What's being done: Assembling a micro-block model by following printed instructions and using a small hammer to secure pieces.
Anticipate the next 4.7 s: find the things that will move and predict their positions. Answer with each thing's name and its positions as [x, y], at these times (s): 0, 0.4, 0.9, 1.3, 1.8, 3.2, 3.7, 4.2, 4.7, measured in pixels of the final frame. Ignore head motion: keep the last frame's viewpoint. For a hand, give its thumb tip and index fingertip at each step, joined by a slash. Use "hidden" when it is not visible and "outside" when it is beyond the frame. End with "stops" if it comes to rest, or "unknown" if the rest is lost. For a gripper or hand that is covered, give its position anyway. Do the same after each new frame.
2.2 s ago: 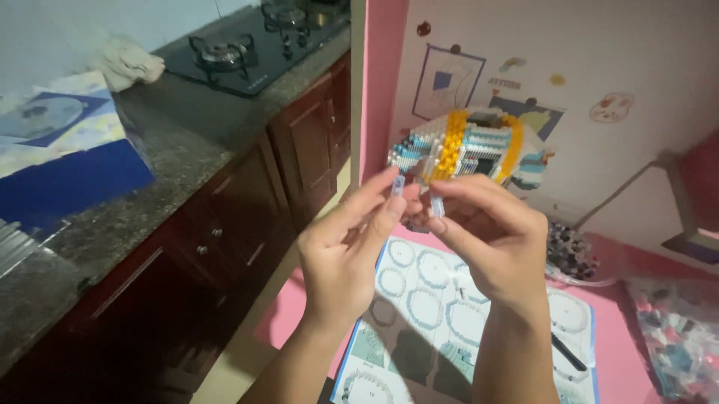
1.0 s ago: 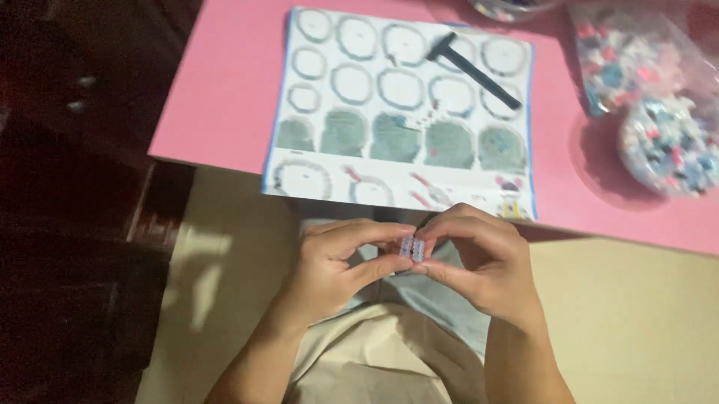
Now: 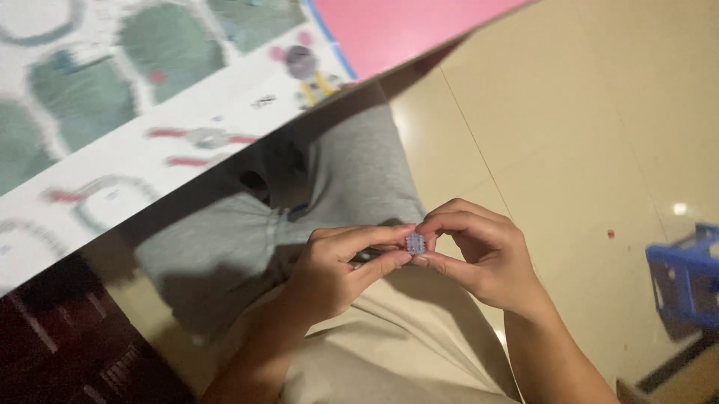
light blue micro-block: [411, 244] [474, 226] [479, 236] [491, 233] [618, 234] [623, 247] [617, 246] [612, 221] [614, 225]
light blue micro-block: [420, 244] [481, 230] [491, 241] [514, 241] [617, 256] [623, 253] [617, 252] [631, 237] [615, 234]
left hand: [404, 257]/[407, 231] [469, 235]/[475, 215] [474, 242]/[485, 225] [481, 239]/[492, 221] [615, 243]/[621, 228] [613, 254]/[620, 237] [611, 253]/[615, 237] [606, 229]/[615, 209] [605, 234]/[620, 211]
right hand: [413, 259]/[416, 236] [472, 242]/[484, 220] [484, 256]/[496, 231] [506, 253]/[519, 231] [603, 265]/[626, 250] [598, 262]/[637, 244] [594, 261]/[632, 243] [612, 245]/[647, 236] [603, 241]/[628, 225]

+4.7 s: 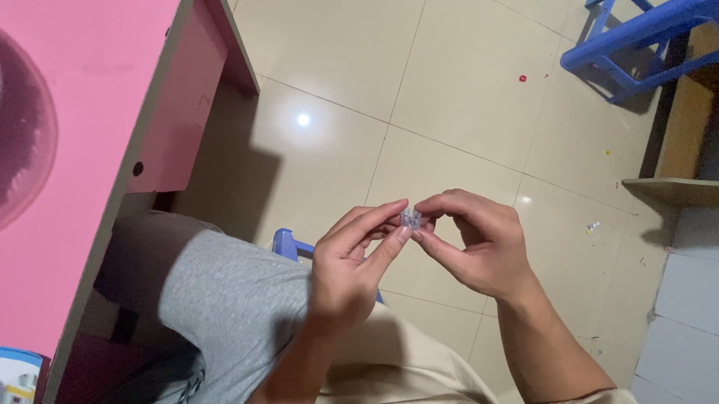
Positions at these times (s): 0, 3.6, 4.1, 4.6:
light blue micro-block: [406, 218] hidden hidden outside
light blue micro-block: [416, 220] hidden hidden outside

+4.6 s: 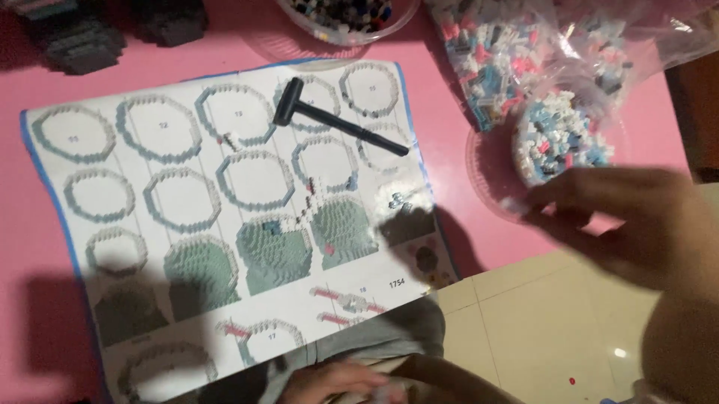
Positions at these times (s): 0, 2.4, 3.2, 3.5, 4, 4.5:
light blue micro-block: [382, 394] [284, 254] [283, 258] [287, 259] [283, 255] [259, 253]
left hand: [364, 391]/[373, 376] [291, 271]/[276, 246] [292, 274]/[277, 249] [294, 274]/[279, 247] [290, 269]/[277, 244] [264, 275]/[248, 258]
right hand: [538, 220]/[520, 205] [647, 27]/[636, 29] [556, 31]/[525, 10] [579, 48]/[559, 50] [517, 64]/[528, 39] unknown

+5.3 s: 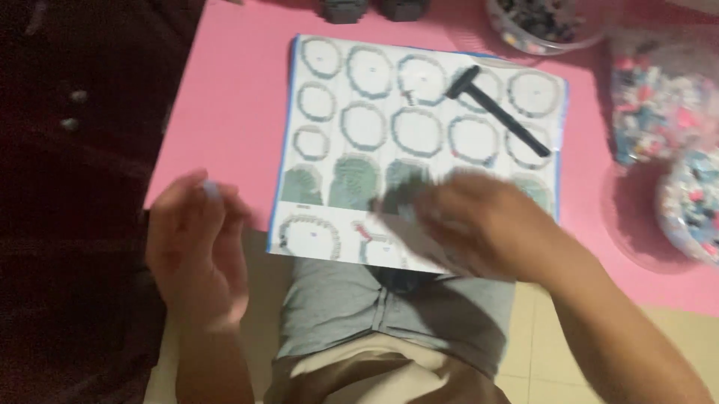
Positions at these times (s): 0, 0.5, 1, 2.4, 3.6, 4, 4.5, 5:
light blue micro-block: [210, 190] [336, 293] [352, 302] [378, 58] [387, 84] stops
curved white micro-block strip: [413, 228] [421, 326] [469, 271] [417, 118] [439, 78] stops
left hand: [221, 209]/[206, 182] [333, 304]/[341, 284] [351, 306]/[359, 295] [378, 64]/[382, 60] [382, 83]/[385, 85] [381, 80]/[388, 84] stops
right hand: [428, 223]/[425, 216] [406, 338]/[404, 319] [456, 279]/[461, 262] [388, 110]/[420, 83] [411, 94]/[418, 88] [410, 95]/[419, 90] [412, 100]/[427, 94] [408, 97]/[421, 93]

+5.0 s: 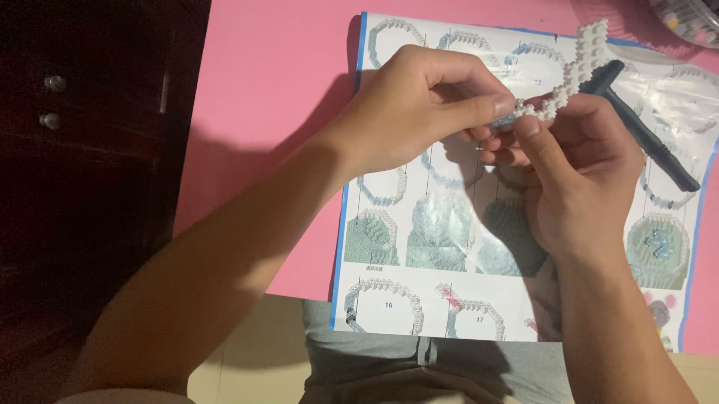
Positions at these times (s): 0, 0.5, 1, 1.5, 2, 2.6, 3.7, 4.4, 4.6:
light blue micro-block: [510, 110] [505, 111] [505, 109] [509, 109] [509, 111] [506, 113] [512, 114] [513, 122] [513, 124]
curved white micro-block strip: [567, 86] [560, 90] [560, 90] [563, 90] [566, 91] [565, 92] [573, 95] [580, 107] [585, 110]
left hand: [507, 107]/[509, 116] [503, 110]/[512, 112] [503, 107]/[515, 102] [500, 105]/[516, 101] [502, 106]/[517, 103] [499, 113]/[513, 106] [504, 113]/[515, 106] [513, 114]/[520, 109] [514, 117]/[521, 110]
right hand: [525, 121]/[543, 114] [524, 123]/[548, 115] [521, 124]/[545, 120] [523, 122]/[549, 123] [521, 124]/[547, 123] [518, 124]/[545, 126] [522, 126]/[555, 127] [518, 139]/[549, 135] [519, 141]/[550, 132]

